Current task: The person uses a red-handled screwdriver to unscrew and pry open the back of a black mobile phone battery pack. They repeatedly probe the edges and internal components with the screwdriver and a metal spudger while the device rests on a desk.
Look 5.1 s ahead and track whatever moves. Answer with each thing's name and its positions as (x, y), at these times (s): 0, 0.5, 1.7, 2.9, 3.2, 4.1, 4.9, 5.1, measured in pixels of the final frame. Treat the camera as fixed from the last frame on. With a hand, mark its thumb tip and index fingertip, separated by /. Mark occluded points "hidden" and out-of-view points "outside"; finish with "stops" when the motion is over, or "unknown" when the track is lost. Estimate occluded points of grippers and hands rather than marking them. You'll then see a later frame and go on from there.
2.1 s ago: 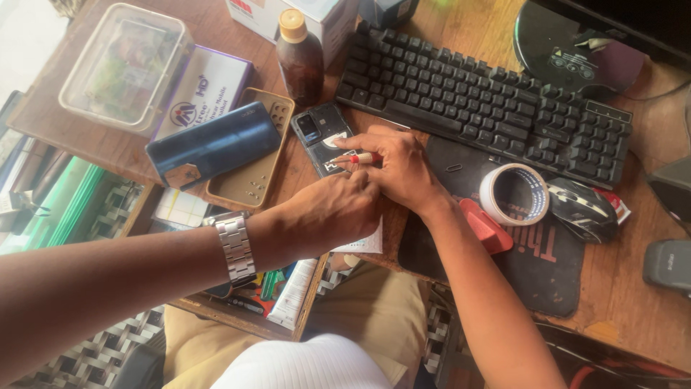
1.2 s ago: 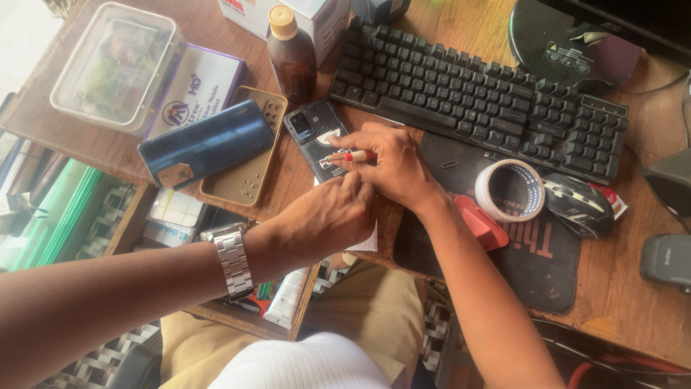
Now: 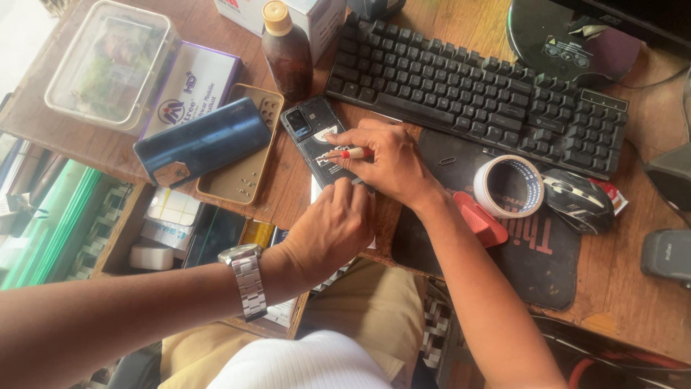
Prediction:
red and cream screwdriver: (354, 153) (352, 150) (341, 110) (317, 181) (307, 184) (292, 182) (292, 180) (271, 180)
black phone with exposed battery: (324, 143) (319, 141) (295, 149) (249, 127) (250, 127) (245, 130) stops
left hand: (353, 223)/(349, 206) (344, 194)/(327, 206) (295, 217)/(297, 207) (279, 182)/(281, 176) (281, 182)/(281, 175) (281, 185)/(276, 186) stops
right hand: (334, 160)/(330, 136) (337, 157)/(327, 135) (339, 120)/(336, 92) (307, 182)/(327, 165) (296, 182)/(309, 175) (282, 198)/(288, 178) (276, 187)/(287, 173) (260, 187)/(264, 169)

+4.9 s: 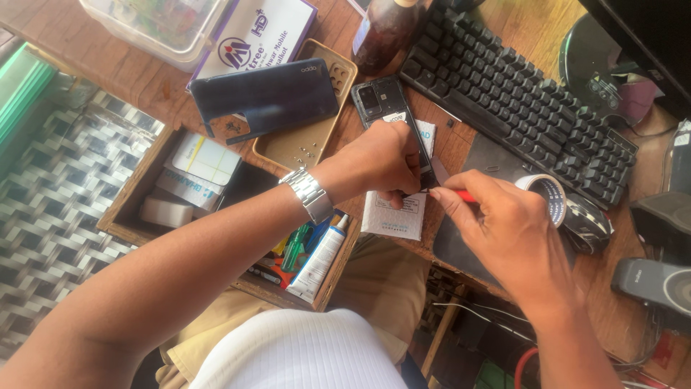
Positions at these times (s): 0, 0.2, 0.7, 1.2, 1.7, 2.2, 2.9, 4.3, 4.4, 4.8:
red and cream screwdriver: (458, 194) (453, 195) (456, 200) (454, 196) (448, 200) (448, 201) (444, 199) (449, 206) (456, 202) (449, 207)
right hand: (440, 198)/(448, 186) (440, 199)/(442, 182) (439, 201)/(443, 187) (438, 203)/(436, 189) (444, 204)/(449, 191) (436, 210)/(434, 191) (441, 202)/(443, 187) (440, 215)/(439, 192) (439, 210)/(445, 188) (439, 210)/(439, 190)

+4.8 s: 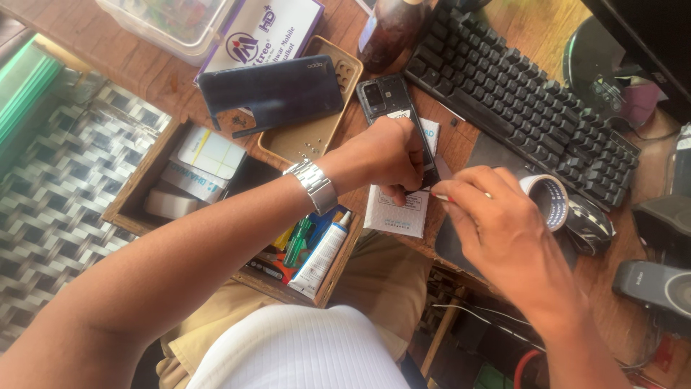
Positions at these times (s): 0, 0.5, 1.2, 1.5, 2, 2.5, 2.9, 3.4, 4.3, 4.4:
red and cream screwdriver: (451, 198) (456, 192) (501, 182) (495, 176) stops
flat metal spudger: (444, 168) (444, 168) (444, 168) (444, 168) (454, 183) (439, 204) (434, 204) (428, 207) stops
right hand: (441, 200)/(441, 181) (451, 196)/(449, 179) (500, 183)/(513, 169) (447, 201)/(465, 180) (455, 188)/(466, 187) (435, 210)/(438, 184) (430, 210)/(433, 181) (424, 212)/(426, 180) stops

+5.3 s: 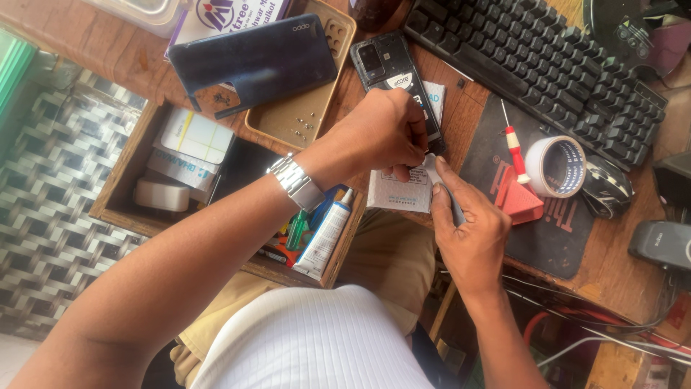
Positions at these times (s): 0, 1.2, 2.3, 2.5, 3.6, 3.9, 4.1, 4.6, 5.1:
flat metal spudger: (446, 191) (444, 195) (428, 193) (433, 196) (432, 195) (437, 195) (437, 193) (428, 191) (438, 185)
left hand: (420, 159)/(417, 154) (418, 162)/(415, 156) (418, 162)/(414, 156) (414, 159)/(410, 154) (407, 167)/(410, 145) (411, 166)/(410, 128) (412, 165)/(410, 129) (419, 167)/(408, 126) (406, 163)/(409, 119)
right hand: (438, 188)/(442, 159) (436, 188)/(435, 156) (424, 200)/(426, 165) (429, 194)/(431, 163) (428, 191)/(430, 161) (430, 189)/(435, 160) (432, 187)/(436, 159) (425, 192)/(426, 162) (430, 189)/(432, 161)

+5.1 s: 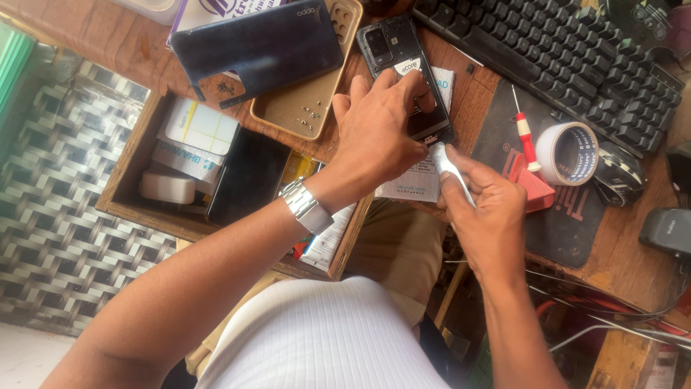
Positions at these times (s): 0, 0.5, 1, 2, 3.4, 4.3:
flat metal spudger: (452, 174) (454, 175) (445, 174) (452, 173) (470, 190) (509, 196)
left hand: (420, 152)/(424, 106) (429, 154)/(424, 108) (433, 151)/(424, 104) (424, 154)/(424, 113) (432, 166)/(435, 135) (426, 186)/(447, 169)
right hand: (445, 178)/(446, 149) (452, 174)/(457, 147) (445, 174)/(444, 146) (446, 174)/(450, 146) (461, 184)/(456, 161) (486, 184)/(480, 176)

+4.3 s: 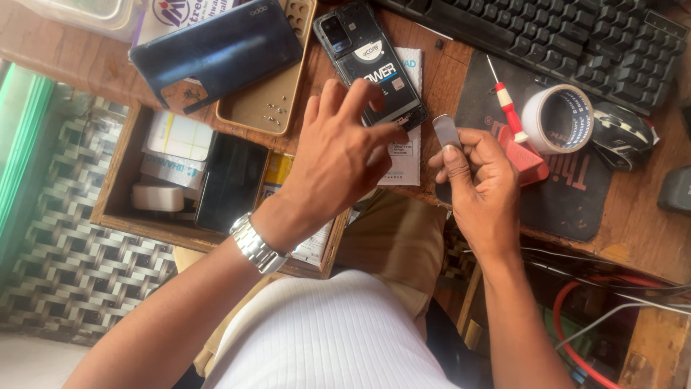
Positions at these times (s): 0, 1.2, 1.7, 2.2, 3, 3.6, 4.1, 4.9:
red and cream screwdriver: (505, 99) (505, 99) (505, 99) (505, 95) (460, 136) (448, 134) stops
flat metal spudger: (456, 151) (459, 152) (452, 120) (428, 110) stops
white printed paper packet: (402, 135) (402, 135) (402, 135) (402, 135) (397, 118) (391, 117) stops
left hand: (384, 157)/(402, 136) (393, 151)/(394, 141) (276, 87)/(269, 77) (314, 104)/(323, 69) (378, 120)/(393, 90) (389, 125)/(405, 98) (386, 126)/(403, 101) (387, 127)/(404, 104)
right hand: (445, 147)/(440, 139) (449, 150)/(444, 139) (447, 118)/(456, 113) (483, 114)/(504, 97) (469, 116)/(472, 105) (456, 114)/(437, 101) (451, 117)/(434, 104) (421, 113)/(439, 105)

